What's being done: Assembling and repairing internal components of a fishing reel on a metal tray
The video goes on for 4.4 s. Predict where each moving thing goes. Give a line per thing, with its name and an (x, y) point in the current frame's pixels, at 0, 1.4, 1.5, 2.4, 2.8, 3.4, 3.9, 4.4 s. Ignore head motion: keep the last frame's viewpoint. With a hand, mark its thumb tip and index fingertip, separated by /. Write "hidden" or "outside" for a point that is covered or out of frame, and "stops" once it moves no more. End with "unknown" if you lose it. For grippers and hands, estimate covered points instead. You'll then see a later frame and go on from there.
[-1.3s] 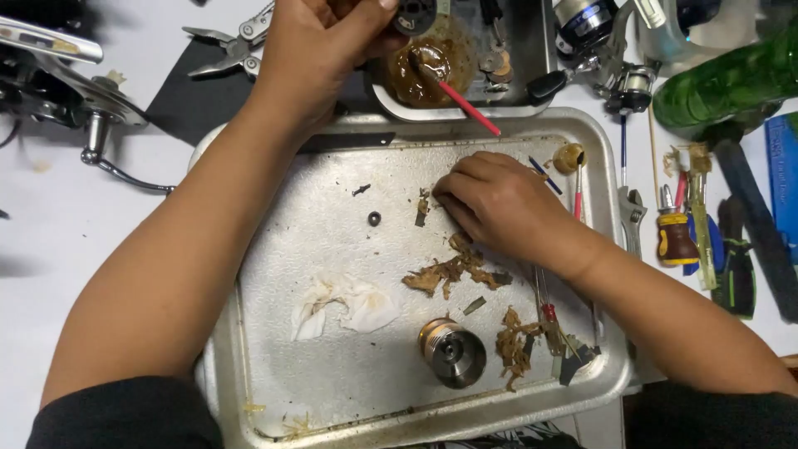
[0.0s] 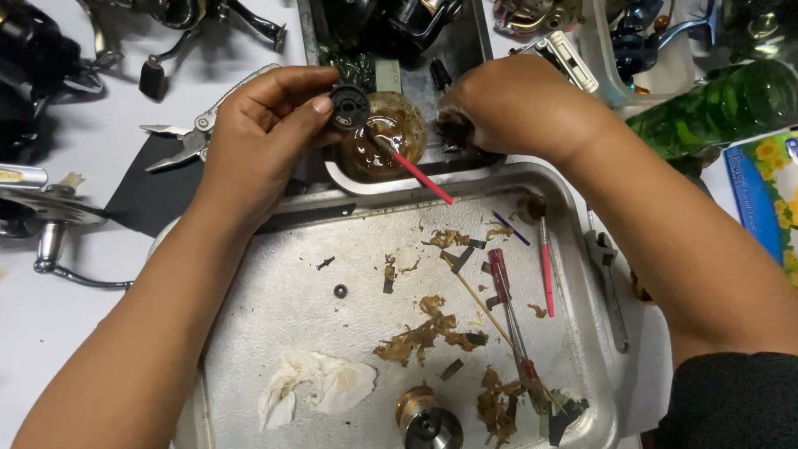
black round drag knob: (348, 109) (348, 108) (349, 108) (347, 105) (347, 107) (348, 102) (349, 102) (339, 95)
flat metal washer: hidden hidden hidden (451, 101) (456, 109) (406, 255) (390, 275) (375, 292)
right hand: (492, 124)/(448, 120) (458, 119)/(463, 110) (462, 114)/(455, 108) (468, 88)/(446, 84) (466, 101)/(444, 76) (415, 262)/(407, 257) (356, 316)/(350, 302) (475, 124)/(475, 128)

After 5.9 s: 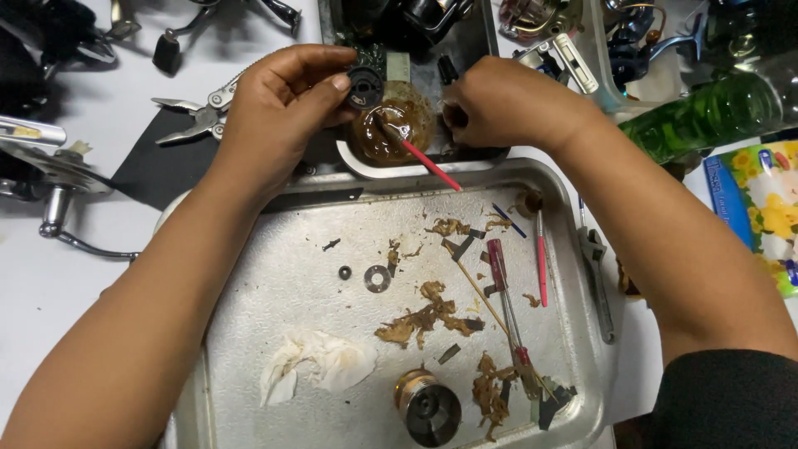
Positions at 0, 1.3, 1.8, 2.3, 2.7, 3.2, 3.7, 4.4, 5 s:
black round drag knob: (363, 87) (371, 210) (373, 229) (378, 235) (379, 240) (388, 251) (395, 253) (382, 238) (323, 264)
small metal nut: hidden hidden (420, 260) (415, 285) (412, 279) (395, 258) hidden hidden hidden
left hand: (347, 82)/(352, 60) (356, 203)/(373, 176) (361, 235)/(373, 210) (370, 239)/(381, 216) (370, 249)/(384, 220) (382, 254)/(391, 228) (383, 255)/(392, 228) (371, 244)/(382, 217) (311, 253)/(331, 245)
right hand: (465, 126)/(475, 123) (392, 293)/(393, 285) (431, 258)/(420, 252) (426, 287)/(413, 275) (424, 289)/(421, 268) (401, 256)/(402, 251) (399, 261)/(404, 257) (413, 250)/(416, 235) (379, 292)/(377, 280)

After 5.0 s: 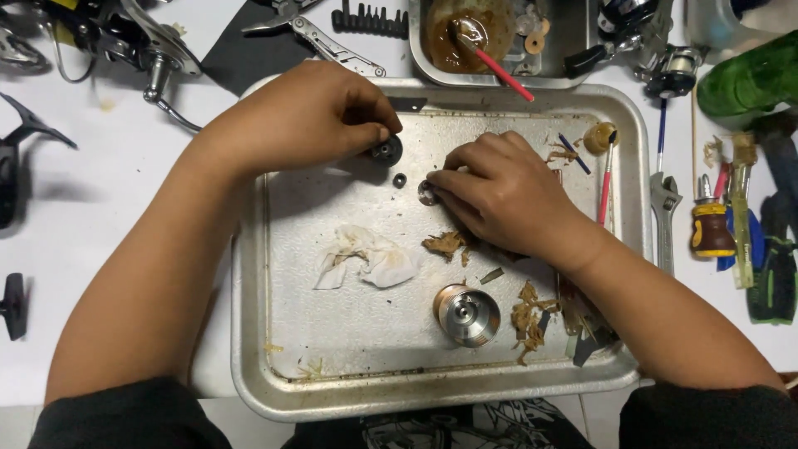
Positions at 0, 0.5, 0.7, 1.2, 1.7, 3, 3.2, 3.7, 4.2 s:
black round drag knob: (387, 150) (362, 166) (361, 168) (357, 160) (364, 157) (435, 165) stops
small dark coil spring: (399, 181) (399, 181) (399, 181) (401, 180) (402, 180) (456, 149) (452, 148) (437, 161) (433, 161)
left hand: (378, 134)/(396, 134) (358, 151)/(373, 156) (360, 152)/(371, 154) (358, 143)/(366, 151) (357, 139)/(374, 144) (424, 161)/(445, 143) (429, 156)/(446, 141) (430, 155)/(436, 129) (429, 146)/(428, 131)
right hand: (434, 191)/(434, 178) (425, 185)/(429, 181) (412, 185)/(416, 173) (400, 183)/(406, 175) (401, 193)/(399, 172) (456, 165)/(455, 133) (453, 166)/(453, 139) (447, 172)/(446, 151) (450, 160)/(449, 149)

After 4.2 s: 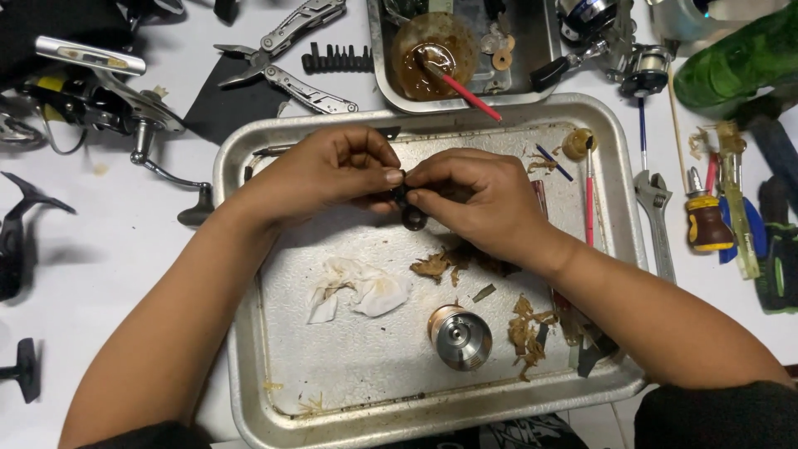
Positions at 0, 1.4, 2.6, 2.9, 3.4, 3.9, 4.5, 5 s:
black round drag knob: (403, 195) (408, 187) (407, 187) (407, 190) (406, 187) (383, 140) (377, 124) (379, 126)
left hand: (396, 179)/(396, 164) (397, 181)/(404, 158) (394, 189)/(401, 156) (395, 189)/(403, 156) (396, 186)/(404, 160) (366, 140)/(370, 118) (361, 130)/(362, 103) (361, 133)/(364, 105)
right hand: (414, 193)/(411, 183) (415, 192)/(408, 193) (418, 194)/(417, 192) (420, 196)/(417, 200) (419, 190)/(411, 196) (416, 200)/(420, 185) (411, 229)/(412, 206) (406, 228)/(409, 223)

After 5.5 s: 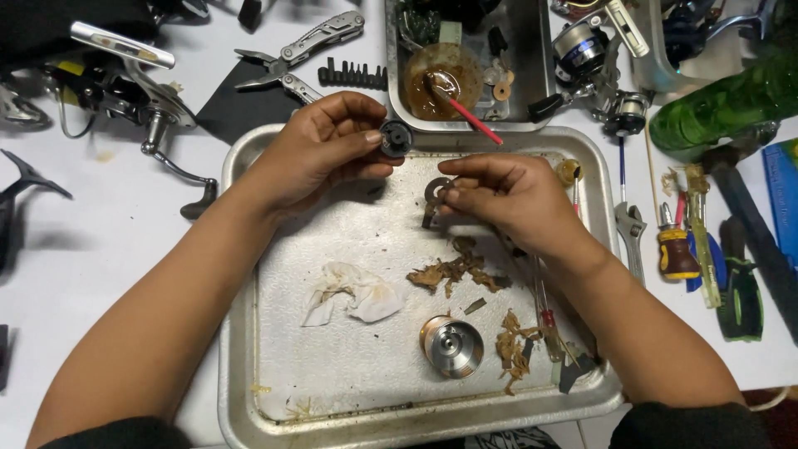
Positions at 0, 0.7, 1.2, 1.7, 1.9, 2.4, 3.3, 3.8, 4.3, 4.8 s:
black round drag knob: (394, 138) (395, 140) (408, 161) (408, 164) (408, 163) (411, 164) (415, 173) (415, 173) (412, 174) (417, 182)
flat metal washer: (439, 191) (447, 174) (447, 181) (448, 178) (454, 173) (434, 173) (416, 174) (415, 173) (412, 175) (416, 180)
left hand: (380, 141)/(381, 118) (376, 142)/(382, 116) (391, 166)/(397, 135) (393, 171)/(400, 136) (393, 169)/(400, 135) (397, 173)/(405, 138) (400, 185)/(421, 144) (401, 183)/(420, 146) (405, 185)/(423, 144) (407, 192)/(424, 150)
right hand: (452, 203)/(442, 171) (455, 192)/(459, 175) (455, 183)/(457, 157) (462, 180)/(456, 164) (462, 175)/(463, 163) (443, 187)/(443, 154) (423, 186)/(426, 155) (423, 183)/(428, 157) (420, 186)/(427, 162) (433, 182)/(434, 167)

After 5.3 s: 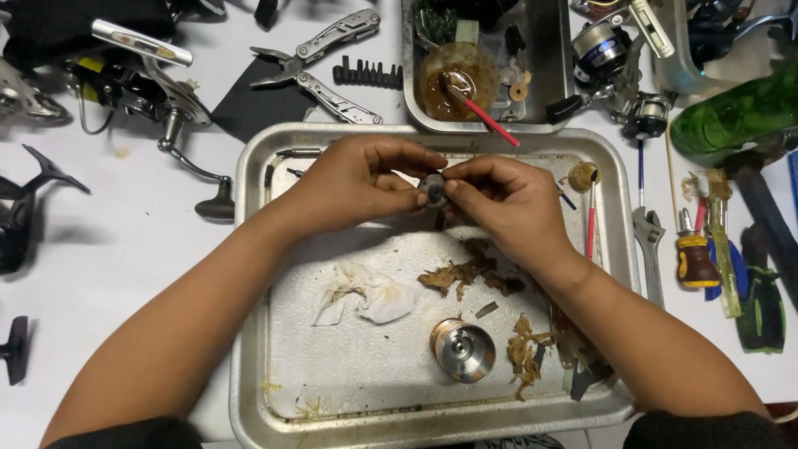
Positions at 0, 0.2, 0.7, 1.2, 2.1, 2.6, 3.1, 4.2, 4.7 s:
black round drag knob: (433, 191) (432, 193) (435, 184) (434, 186) (417, 170) (417, 173) (419, 177) stops
flat metal washer: (433, 190) (432, 191) (435, 183) (434, 184) (419, 170) (420, 174) stops
screwdriver with clear and red handle: (560, 329) (560, 329) (560, 329) (560, 329) (560, 329) (560, 329) (565, 324) (711, 204) (622, 184)
right hand: (448, 185)/(447, 172) (448, 187)/(447, 176) (446, 181)/(446, 172) (453, 185)/(451, 172) (667, 101)/(664, 79) (565, 280)/(578, 289) (545, 287)/(555, 298) (664, 119)/(658, 105) (561, 158)/(554, 154)

